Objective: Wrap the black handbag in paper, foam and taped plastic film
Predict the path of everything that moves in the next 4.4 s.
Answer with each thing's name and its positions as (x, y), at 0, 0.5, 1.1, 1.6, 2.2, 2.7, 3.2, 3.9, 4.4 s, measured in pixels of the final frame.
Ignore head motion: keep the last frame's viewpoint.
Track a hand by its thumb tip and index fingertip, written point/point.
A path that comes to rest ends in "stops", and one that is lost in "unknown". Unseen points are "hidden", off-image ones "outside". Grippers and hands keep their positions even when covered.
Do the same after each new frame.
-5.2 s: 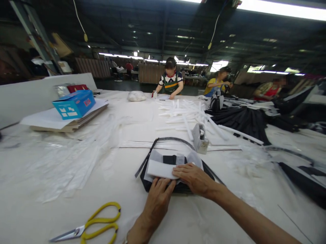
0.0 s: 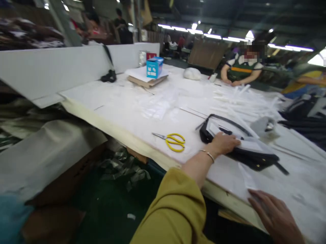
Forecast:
black handbag wrapped in paper: (237, 144) (237, 144) (237, 144) (237, 144) (237, 144) (237, 144) (237, 144) (237, 144) (229, 137)
white rectangular foam pad: (235, 139) (235, 139) (235, 139) (235, 139) (235, 139) (235, 139) (235, 139) (235, 139) (226, 134)
left hand: (232, 143)/(237, 145) (240, 152)/(237, 148) (234, 149)/(237, 142) (232, 148)/(236, 142) (233, 148)/(237, 142) (233, 147)/(237, 142) (232, 146)/(237, 141) (233, 145)/(238, 141) (229, 145)/(237, 140)

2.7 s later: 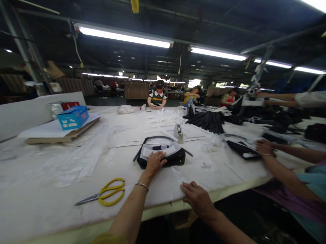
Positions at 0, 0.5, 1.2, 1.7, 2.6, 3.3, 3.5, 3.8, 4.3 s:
right hand: (185, 197)/(181, 187) (186, 197)/(180, 186) (184, 201)/(181, 187) (172, 155)/(168, 153) (171, 144)/(165, 143) (170, 147)/(160, 144) (167, 148)/(161, 145) (163, 143)/(162, 144) (162, 141)/(162, 141)

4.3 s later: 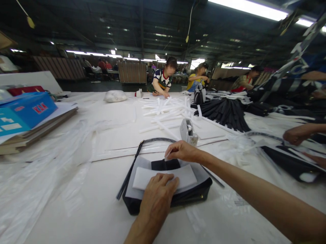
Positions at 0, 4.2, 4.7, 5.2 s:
white rectangular foam pad: (165, 178) hidden hidden (154, 180)
long white foam sleeve: hidden (193, 115) (212, 141) (208, 134)
right hand: (166, 161)/(166, 159) (192, 118)/(196, 116) (233, 150)/(233, 154) (209, 143)/(210, 143)

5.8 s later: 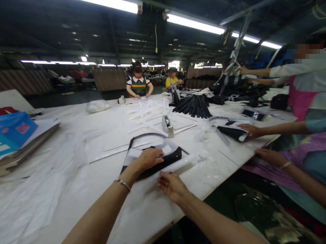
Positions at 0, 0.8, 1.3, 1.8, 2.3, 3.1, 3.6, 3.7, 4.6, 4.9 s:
long white foam sleeve: (166, 171) (139, 174) (137, 176) stops
clear plastic film strip: hidden hidden (174, 185) (171, 180) (172, 184) (164, 158) (164, 178) (165, 179) (162, 155) (163, 156)
left hand: (161, 160)/(163, 156) (158, 165)/(163, 158) (156, 167)/(163, 158) (160, 167)/(166, 159) (158, 168)/(164, 159) (160, 170)/(165, 163) (159, 165)/(163, 163) (161, 163)/(163, 163) stops
right hand: (161, 173)/(165, 174) (155, 168)/(157, 169) (167, 155)/(163, 153) (183, 184)/(171, 177) (183, 209)/(174, 202) (162, 148)/(162, 151) (169, 191)/(173, 199) (170, 196)/(175, 204) (159, 150)/(161, 151) (162, 148)/(164, 151)

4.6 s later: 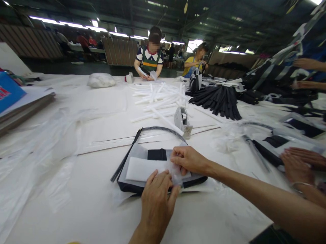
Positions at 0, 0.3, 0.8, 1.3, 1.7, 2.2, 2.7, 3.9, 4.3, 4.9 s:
clear plastic film strip: (176, 173) (177, 174) (184, 202) (185, 214) (176, 181) (175, 172) (174, 172) (174, 167) stops
left hand: (176, 184)/(175, 188) (175, 185)/(175, 184) (171, 186)/(173, 187) (174, 180)/(173, 183) (168, 184)/(174, 183) (174, 182)/(176, 180) (171, 179)/(173, 175) (183, 190)/(180, 175) (179, 190)/(178, 174) (183, 189)/(181, 175)
right hand: (171, 160)/(174, 162) (175, 158)/(178, 163) (192, 231)/(188, 234) outside (171, 167)/(171, 171) (173, 159)/(174, 162) (172, 159)/(173, 161) (198, 123)/(197, 124) (185, 118)/(185, 122) (193, 137)/(194, 140)

